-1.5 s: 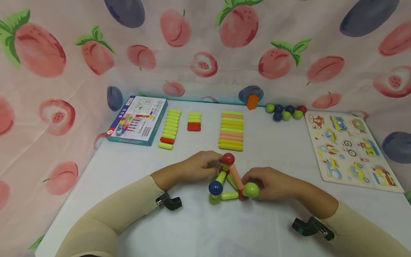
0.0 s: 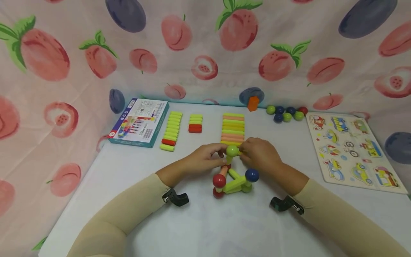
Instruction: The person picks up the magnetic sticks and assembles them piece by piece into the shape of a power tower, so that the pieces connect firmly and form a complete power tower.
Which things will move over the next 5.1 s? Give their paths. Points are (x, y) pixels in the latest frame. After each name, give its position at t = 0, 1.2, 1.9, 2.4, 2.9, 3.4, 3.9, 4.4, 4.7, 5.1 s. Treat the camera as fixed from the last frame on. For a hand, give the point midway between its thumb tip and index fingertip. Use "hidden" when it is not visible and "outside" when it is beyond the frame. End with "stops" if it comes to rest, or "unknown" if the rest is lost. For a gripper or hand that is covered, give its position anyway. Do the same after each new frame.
magnetic stick-and-ball tower: (232, 178) (233, 178) (230, 171) stops
long yellow magnetic stick: (234, 148) (237, 169) (228, 161) stops
short red magnetic stick: (195, 131) (195, 131) (195, 131) (195, 131) (195, 131) (195, 132) (216, 136) (227, 151) (228, 154) (228, 156)
left hand: (231, 158) (227, 162) (216, 170) (213, 168) (206, 152) (197, 133) (219, 137) (230, 151) (230, 153) (221, 153)
right hand: (241, 155) (245, 175) (241, 164) (240, 164) (241, 171) (242, 171) (246, 169) (246, 161) (245, 157) (252, 160)

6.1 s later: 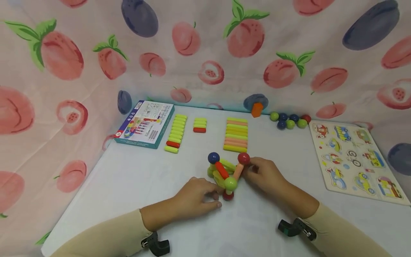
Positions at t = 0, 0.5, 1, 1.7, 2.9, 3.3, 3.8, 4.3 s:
magnetic stick-and-ball tower: (228, 175) (235, 180) (236, 182) (237, 181) (233, 177) (232, 176) (235, 175) (237, 171)
long yellow magnetic stick: (232, 180) (235, 192) (236, 193) (237, 192) (234, 187) (234, 187) (238, 184) hidden
short red magnetic stick: (222, 170) (239, 182) (241, 183) (242, 181) (238, 177) (238, 176) (242, 173) (249, 164)
short red magnetic stick: (200, 130) (200, 130) (200, 130) (200, 131) (223, 166) (226, 165) (227, 166) (234, 165)
left hand: (224, 199) (249, 213) unknown
right hand: (243, 168) (233, 166) (253, 174) (248, 185) (243, 184) (244, 184) (247, 177) (251, 182)

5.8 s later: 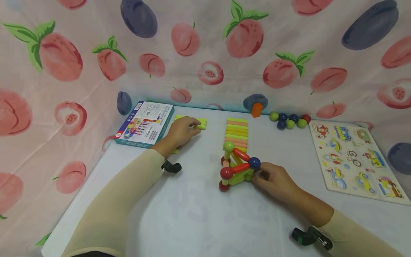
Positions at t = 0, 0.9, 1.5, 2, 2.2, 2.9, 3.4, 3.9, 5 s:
magnetic stick-and-ball tower: (236, 169) (236, 169) (236, 169) (236, 169) (236, 169) (238, 171) (242, 176) stops
short red magnetic stick: (241, 154) (241, 154) (241, 155) (241, 155) (241, 156) (240, 156) (237, 162) stops
short red magnetic stick: (241, 168) (241, 168) (241, 169) (241, 169) (240, 169) (247, 169) (252, 167) stops
short lime-green magnetic stick: (200, 127) (218, 150) (226, 159) (227, 160) (227, 160) (231, 166) (241, 176) (244, 177) (243, 178)
short lime-green magnetic stick: (202, 124) (202, 124) (202, 124) (202, 124) (202, 124) (202, 124) (202, 124) (202, 124) (237, 137)
left hand: (202, 129) (219, 150) (226, 160) (227, 161) (226, 160) (226, 162) (228, 179) (218, 165) (236, 138)
right hand: (252, 174) (252, 175) (252, 175) (252, 175) (252, 175) (253, 170) (248, 165) (255, 171) (255, 189)

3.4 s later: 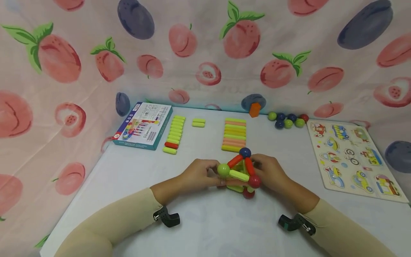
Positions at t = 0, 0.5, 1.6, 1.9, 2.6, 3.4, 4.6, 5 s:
short red magnetic stick: (235, 161) (234, 164) (233, 164) (233, 164) (234, 176) (239, 181) (238, 179) (246, 176)
short red magnetic stick: (250, 167) (250, 166) (249, 166) (249, 166) (234, 161) (231, 165) (230, 165) (230, 169)
short lime-green magnetic stick: (239, 176) (243, 177) (242, 178) (241, 177) (247, 171) (246, 169) (245, 167) (242, 162)
short lime-green magnetic stick: (198, 125) (198, 125) (235, 136) (243, 143) (219, 160) (221, 172) (220, 172) (234, 181)
short lime-green magnetic stick: (199, 121) (199, 121) (199, 121) (199, 121) (199, 121) (200, 121) (240, 145) (229, 147)
left hand: (226, 179) (217, 165) (234, 137) (244, 145) (222, 167) (202, 122) (240, 148) (228, 155)
right hand: (247, 164) (253, 171) (253, 189) (253, 189) (249, 169) (257, 189) (248, 192) (253, 181)

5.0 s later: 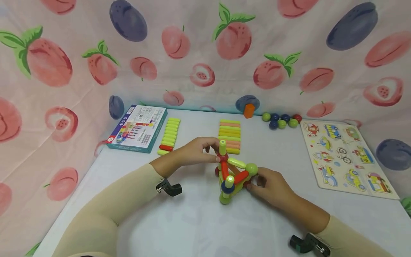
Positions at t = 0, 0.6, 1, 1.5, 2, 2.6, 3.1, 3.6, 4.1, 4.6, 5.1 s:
short red magnetic stick: (241, 177) (239, 169) (239, 169) (239, 169) (239, 169) (237, 169) (234, 171) stops
short red magnetic stick: (225, 170) (230, 181) (231, 181) (231, 181) (231, 181) (230, 182) (227, 183) stops
short lime-green magnetic stick: (237, 163) (224, 168) (224, 167) (223, 167) (223, 167) (222, 168) (219, 170) stops
short lime-green magnetic stick: (229, 182) (253, 178) (253, 178) (253, 177) (252, 177) (252, 176) (249, 179) stops
short lime-green magnetic stick: (223, 148) (213, 173) (213, 172) (213, 172) (212, 173) (212, 175) (208, 175) stops
short lime-green magnetic stick: (164, 153) (164, 153) (165, 153) (188, 151) (234, 147) (230, 148) (228, 149) stops
dark blue magnetic ball: (273, 125) (273, 125) (273, 125) (273, 125) (273, 125) (273, 125) (273, 125) (273, 126) (233, 135) (231, 139) (230, 140)
left hand: (223, 156) (211, 178) (171, 155) (192, 152) (235, 144) (228, 155) (227, 157) (230, 153) stops
right hand: (248, 182) (234, 168) (255, 187) (243, 197) (243, 196) (242, 196) (263, 151) (273, 126) (236, 134) (250, 125) (283, 126)

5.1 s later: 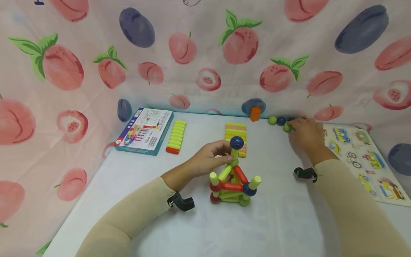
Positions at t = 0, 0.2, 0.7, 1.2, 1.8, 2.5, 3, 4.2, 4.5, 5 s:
short red magnetic stick: (241, 175) (241, 175) (240, 175) (240, 174) (239, 175) (240, 175) (231, 168) hidden hidden hidden
short red magnetic stick: (232, 187) (233, 187) (232, 187) (232, 187) (232, 187) (232, 187) (243, 177) (244, 171) stops
short lime-green magnetic stick: (225, 173) (225, 173) (224, 173) (224, 172) (225, 173) (225, 173) (228, 182) (243, 185) stops
short lime-green magnetic stick: (255, 183) (255, 183) (254, 183) (252, 181) (252, 181) (253, 183) (247, 157) (232, 154) stops
short lime-green magnetic stick: (214, 178) (214, 179) (214, 179) (213, 178) (213, 179) (214, 180) (244, 190) (264, 173) stops
short lime-green magnetic stick: (234, 153) (235, 153) (234, 154) (234, 154) (234, 154) (233, 154) (216, 165) hidden hidden hidden
dark blue magnetic ball: (236, 143) (237, 143) (236, 143) (236, 143) (237, 143) (236, 143) (214, 153) (228, 177) stops
green magnetic ball: (288, 128) (288, 128) (263, 156) (257, 168) (257, 170) (257, 174) (250, 146) (234, 144) stops
green magnetic ball: (300, 126) (300, 126) (300, 126) (300, 126) (300, 126) (300, 126) (300, 126) (300, 128) (285, 121) (270, 165)
left hand: (235, 155) (236, 155) (235, 155) (235, 154) (235, 157) (233, 159) (217, 171) (218, 166) (220, 159) (229, 156)
right hand: (290, 129) (288, 130) (264, 150) (259, 168) (255, 186) (250, 185) (248, 163) (300, 126) (286, 121) (270, 162)

